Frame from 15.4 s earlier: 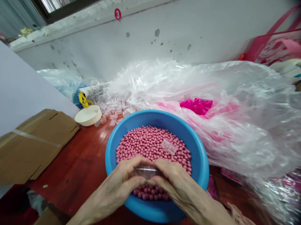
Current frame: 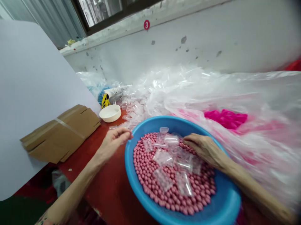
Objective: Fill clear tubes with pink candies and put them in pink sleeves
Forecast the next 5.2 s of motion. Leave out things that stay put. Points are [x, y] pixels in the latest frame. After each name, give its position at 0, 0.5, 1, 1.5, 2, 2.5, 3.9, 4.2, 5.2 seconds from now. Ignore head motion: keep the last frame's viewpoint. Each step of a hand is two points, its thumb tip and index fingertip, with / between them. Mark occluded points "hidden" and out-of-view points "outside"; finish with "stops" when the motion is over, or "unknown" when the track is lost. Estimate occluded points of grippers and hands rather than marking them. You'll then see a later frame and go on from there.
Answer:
clear plastic tube: [163, 179] [158, 171] [167, 167] [166, 168] [164, 169] [158, 163] [160, 163] [161, 165] [158, 163]
clear plastic tube: [184, 184] [184, 184] [183, 178] [182, 176] [182, 174] [189, 170] [179, 177] [177, 177] [175, 171]
left hand: [131, 132]/[132, 134] [168, 189]/[166, 172] [170, 171]/[170, 171] [155, 168]/[159, 175] [171, 180]/[170, 175] [160, 169]/[159, 169] [165, 174]/[165, 167] [167, 177]/[167, 168] [167, 173]/[162, 164]
right hand: [184, 140]/[181, 144] [195, 166]/[192, 169] [190, 182]/[178, 171] [183, 170]/[180, 178] [180, 178]/[182, 181] [185, 178]/[183, 169] [183, 190]/[189, 187] [180, 191]/[185, 187] [174, 183]/[181, 186]

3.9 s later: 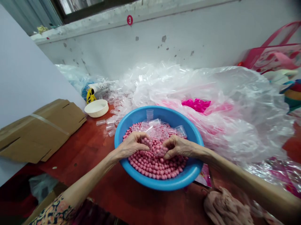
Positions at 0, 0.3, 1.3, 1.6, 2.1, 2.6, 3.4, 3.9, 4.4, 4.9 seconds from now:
clear plastic tube: [146, 143] [147, 144] [145, 142] [143, 143] [132, 128] [131, 134] [130, 140] hidden hidden hidden
clear plastic tube: [162, 151] [160, 149] [158, 146] [154, 146] [139, 134] [135, 135] hidden hidden hidden hidden
left hand: [151, 149]/[150, 145] [152, 151]/[152, 144] [152, 147]/[148, 143] [148, 148]/[149, 139] [129, 132]/[134, 125] [127, 131]/[129, 133] [133, 134]/[128, 130] [133, 141]/[130, 140] stops
right hand: [165, 159]/[170, 157] [162, 159]/[166, 156] [158, 155]/[164, 157] [153, 152]/[160, 154] [140, 141]/[142, 140] [135, 141]/[140, 141] [138, 126]/[134, 126] [141, 129]/[137, 128] unknown

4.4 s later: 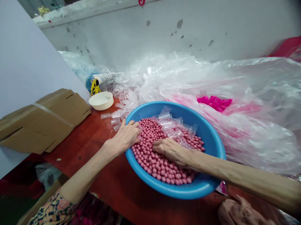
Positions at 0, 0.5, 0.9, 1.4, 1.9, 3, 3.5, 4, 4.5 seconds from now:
clear plastic tube: hidden [156, 142] [155, 139] [150, 126] [142, 121] hidden hidden hidden hidden
clear plastic tube: hidden hidden hidden hidden hidden hidden hidden [153, 144] [161, 129]
left hand: [141, 139]/[138, 138] [141, 139]/[138, 137] [141, 139]/[138, 138] [140, 139]/[139, 137] [140, 138]/[138, 135] [143, 139]/[145, 123] [143, 137]/[143, 134] stops

